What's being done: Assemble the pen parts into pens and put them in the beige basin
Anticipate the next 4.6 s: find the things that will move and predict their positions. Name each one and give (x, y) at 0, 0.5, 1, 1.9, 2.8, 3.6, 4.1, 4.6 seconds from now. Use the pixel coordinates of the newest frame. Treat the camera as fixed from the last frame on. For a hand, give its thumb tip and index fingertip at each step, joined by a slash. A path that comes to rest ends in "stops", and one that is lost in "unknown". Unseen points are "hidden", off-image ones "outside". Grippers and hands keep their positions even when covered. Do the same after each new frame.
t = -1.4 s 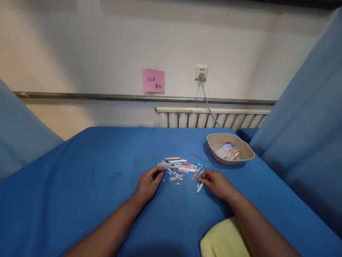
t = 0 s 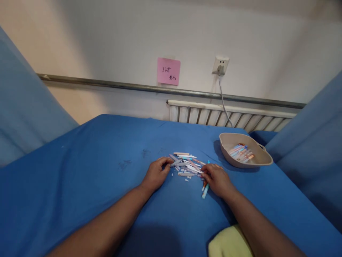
white pen refill: hidden (202, 164) (206, 160) (200, 173) (192, 182) (190, 185) hidden hidden
left hand: (170, 165)/(174, 164) (177, 174)/(180, 174) (177, 172)/(177, 174) (183, 178)/(183, 175) (184, 177)/(181, 170) (189, 189)/(187, 176) (187, 181)/(186, 175) (210, 198)/(207, 184)
right hand: (203, 174)/(201, 172) (209, 168)/(208, 174) (214, 163)/(213, 166) (207, 170)/(206, 173) (194, 183)/(194, 188) (193, 190)/(184, 180) (215, 168)/(211, 162) (214, 165)/(210, 159)

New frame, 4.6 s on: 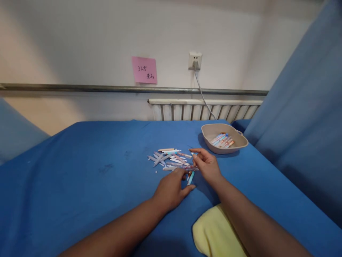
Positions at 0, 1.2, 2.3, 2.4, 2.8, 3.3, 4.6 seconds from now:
white pen refill: hidden hidden (176, 173) (176, 173) (175, 180) (174, 184) (175, 183)
frosted pen barrel: hidden (155, 162) (160, 173) (160, 174) (160, 178) (161, 182) (161, 183)
teal and white pen cap: (191, 178) (158, 183) stops
left hand: (193, 187)/(190, 176) (151, 160)/(152, 161) (154, 178)/(156, 175) (154, 178)/(157, 175) (157, 181)/(160, 178) (158, 186)/(162, 183) (158, 185)/(161, 183)
right hand: (193, 155)/(190, 151) (182, 169)/(177, 163) (179, 176)/(174, 171) (178, 178)/(173, 173) (176, 182)/(171, 179) (175, 187)/(170, 185) (177, 186)/(172, 183)

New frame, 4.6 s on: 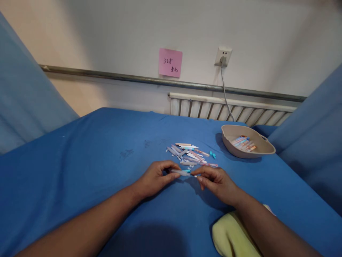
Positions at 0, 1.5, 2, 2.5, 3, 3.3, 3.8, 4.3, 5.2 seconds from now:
white pen refill: (196, 176) (196, 176) (196, 176) (196, 176) (196, 177) (195, 178) (195, 180) (196, 183) (204, 195)
frosted pen barrel: (181, 173) (181, 172) (181, 172) (181, 173) (181, 172) (180, 172) (182, 176) (185, 180) (193, 199)
left hand: (179, 174)/(181, 173) (179, 174)/(181, 174) (179, 173)/(180, 175) (179, 172)/(179, 178) (180, 173)/(181, 175) (180, 175)/(181, 173) (183, 179)/(184, 177) (193, 187)/(194, 185) (204, 203)/(208, 203)
right hand: (198, 178)/(191, 175) (198, 179)/(192, 175) (199, 179)/(192, 175) (198, 179)/(192, 177) (198, 180)/(191, 176) (198, 180)/(191, 178) (196, 182)/(195, 184) (198, 167)/(194, 176) (211, 159)/(193, 170)

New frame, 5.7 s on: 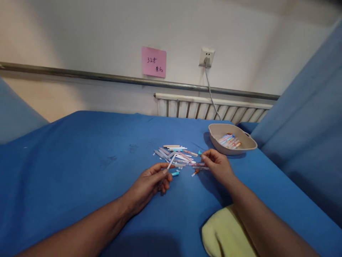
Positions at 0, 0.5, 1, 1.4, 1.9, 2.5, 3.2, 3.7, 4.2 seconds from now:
white pen refill: (171, 163) (168, 164) (167, 159) (168, 160) (172, 164) (180, 173) (179, 181) hidden hidden
frosted pen barrel: (165, 173) (162, 178) (161, 175) (161, 176) (165, 174) (169, 180) (169, 184) (171, 186) (171, 187)
pink patterned pen cap: (202, 168) (202, 168) (202, 168) (199, 168) (193, 164) (193, 168) (189, 179) (189, 183) (189, 185)
left hand: (170, 172)/(173, 169) (169, 171)/(171, 166) (166, 168)/(169, 163) (167, 169)/(169, 165) (170, 174)/(173, 169) (175, 182)/(180, 179) (177, 187)/(177, 184) (177, 190)/(181, 187) (176, 191)/(180, 188)
right hand: (202, 156)/(202, 160) (199, 176)/(194, 175) (207, 166)/(204, 165) (206, 171)/(203, 168) (200, 162)/(198, 164) (200, 163)/(198, 168) (188, 182)/(185, 182) (185, 186)/(186, 187) (183, 188)/(185, 187)

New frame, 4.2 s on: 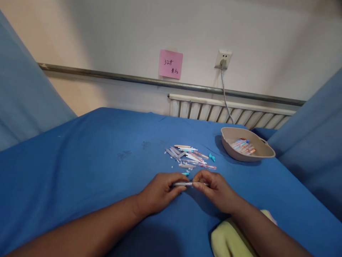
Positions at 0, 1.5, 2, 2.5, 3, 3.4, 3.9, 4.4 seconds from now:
frosted pen barrel: (182, 184) (186, 178) (184, 170) (180, 170) (182, 169) (179, 166) (185, 170) (196, 174)
pink patterned pen cap: (201, 184) (201, 180) (201, 170) (201, 170) (202, 169) (201, 167) (206, 165) (212, 156)
left hand: (187, 189)/(191, 186) (185, 176)/(181, 180) (178, 165)/(176, 174) (181, 173)/(178, 168) (179, 168)/(177, 170) (179, 168)/(179, 163) (184, 175)/(182, 172) (190, 188)/(191, 182)
right hand: (194, 186)/(196, 186) (196, 180)/(197, 183) (200, 173)/(197, 171) (201, 170)/(200, 170) (200, 170)/(199, 174) (202, 165)/(202, 172) (203, 165)/(202, 167) (207, 160)/(203, 166)

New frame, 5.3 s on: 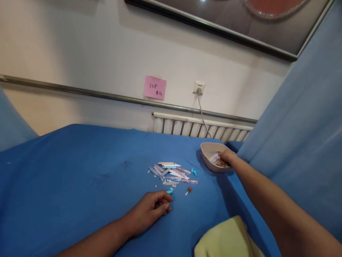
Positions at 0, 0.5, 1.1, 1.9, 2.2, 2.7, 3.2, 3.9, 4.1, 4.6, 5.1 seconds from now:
frosted pen barrel: (170, 184) (170, 184) (170, 184) (173, 188) (171, 187) (161, 173) stops
left hand: (171, 206)/(173, 206) (161, 183)/(161, 181) (167, 181)/(170, 181) (168, 191)/(170, 190) (166, 186)/(167, 188) (159, 174)/(158, 173) (159, 171)/(159, 172) (161, 172)/(161, 174) (161, 172)/(160, 175) stops

